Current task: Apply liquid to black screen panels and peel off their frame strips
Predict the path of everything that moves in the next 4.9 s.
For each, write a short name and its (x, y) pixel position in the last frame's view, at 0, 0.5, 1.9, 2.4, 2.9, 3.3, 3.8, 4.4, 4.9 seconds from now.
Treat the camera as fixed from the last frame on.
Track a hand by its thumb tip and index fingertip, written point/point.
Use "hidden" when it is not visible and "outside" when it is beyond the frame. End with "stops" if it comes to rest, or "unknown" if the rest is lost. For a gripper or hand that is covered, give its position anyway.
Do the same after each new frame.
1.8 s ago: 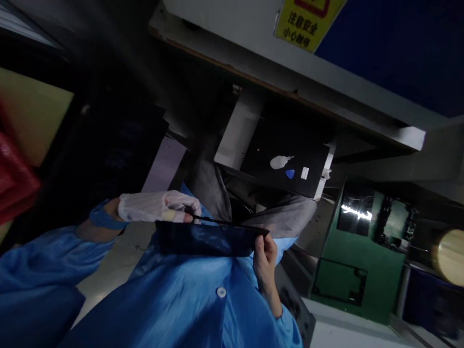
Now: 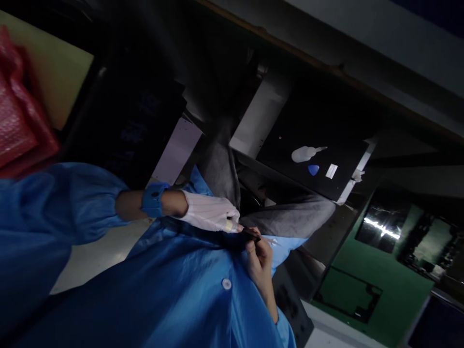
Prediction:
black screen panel with frame strip: (210, 237) (217, 243) (218, 262) (215, 263) (212, 260) (213, 255) (217, 252) (220, 246) (221, 242)
left hand: (233, 226)/(223, 232) (243, 235)/(230, 237) unknown
right hand: (247, 240)/(232, 238) (264, 251)/(262, 242) (271, 272)/(262, 266) (265, 272)/(262, 272) (260, 272)/(257, 273) (257, 270)/(253, 269) (253, 267)/(248, 268) (249, 262)/(245, 260) (244, 259)/(240, 259)

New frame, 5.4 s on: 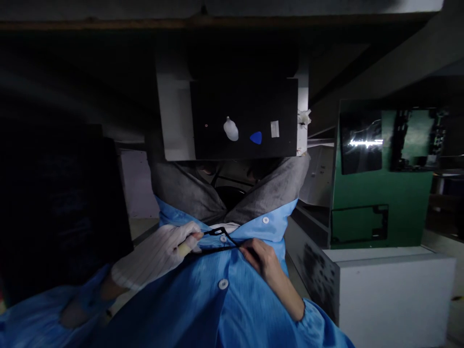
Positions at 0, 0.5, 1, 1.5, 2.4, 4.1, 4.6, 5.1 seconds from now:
black screen panel with frame strip: (203, 249) (199, 255) (204, 243) (186, 245) (148, 269) (182, 286) (183, 281) (168, 264)
left hand: (191, 234)/(199, 236) (186, 237)/(186, 251) unknown
right hand: (241, 250)/(238, 252) (238, 254)/(237, 252) (232, 270)/(247, 223) (239, 232)/(238, 231) (184, 250)/(190, 253) (228, 267)/(221, 269) (226, 270)/(218, 273) (216, 250)/(203, 259)

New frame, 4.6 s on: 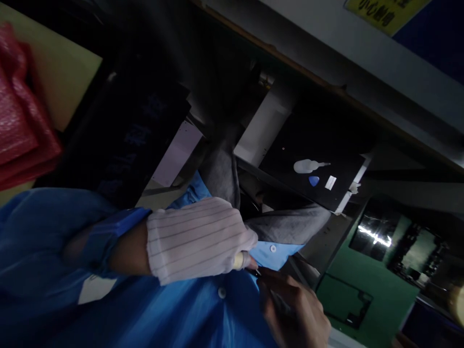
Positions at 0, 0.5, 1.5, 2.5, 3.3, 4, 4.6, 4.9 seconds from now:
black screen panel with frame strip: (218, 271) (214, 248) (211, 233) (212, 232) (208, 206) (208, 200) stops
small white squeeze bottle: (305, 166) (305, 166) (305, 166) (305, 166) (305, 166) (257, 219) (247, 217) (246, 217)
right hand: (262, 283)/(256, 282) (256, 259)/(248, 262) (249, 246)/(244, 250) (246, 238)/(240, 245) (286, 191)/(302, 185) (250, 216)/(258, 212) (241, 214)/(248, 216) (240, 214)/(247, 218)

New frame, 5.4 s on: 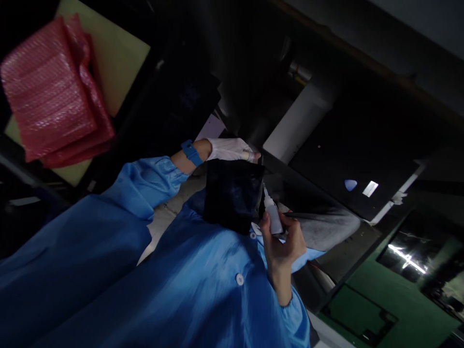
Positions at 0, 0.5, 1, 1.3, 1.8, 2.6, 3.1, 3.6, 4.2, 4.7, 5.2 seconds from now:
black screen panel with frame strip: (233, 195) (232, 197) (233, 196) (231, 196) (227, 194) (222, 190) (221, 190) (223, 198) (232, 211) (234, 209) (237, 209)
small white squeeze bottle: (273, 216) (270, 215) (268, 221) (264, 224) (259, 232) (256, 250) (257, 259) (313, 243) (351, 155) stops
left hand: (261, 162)/(238, 157) (256, 170)/(245, 168) (255, 169)/(243, 168) (254, 168)/(241, 167) (246, 165)/(236, 163) (238, 160)/(227, 159) (236, 159)/(226, 159) (242, 164)/(231, 163) (262, 185)/(247, 180) unknown
right hand: (266, 212)/(274, 216) (264, 213)/(271, 218) (261, 217)/(268, 222) (259, 221)/(265, 226) (255, 229)/(260, 233) (252, 248)/(255, 247) (253, 256)/(256, 255) (304, 241)/(307, 243) (341, 151)/(351, 152) (274, 209)/(270, 212) (272, 206)/(269, 211)

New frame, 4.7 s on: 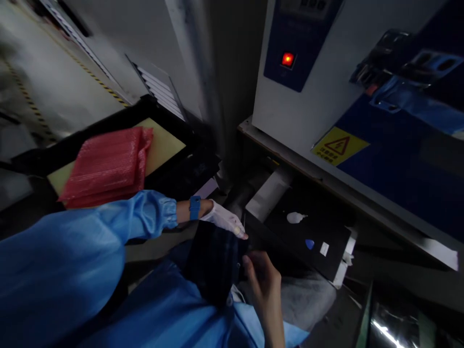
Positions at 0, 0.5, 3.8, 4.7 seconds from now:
right hand: (246, 258)/(244, 265) (246, 258)/(244, 267) (242, 273)/(236, 283) (232, 281)/(226, 284)

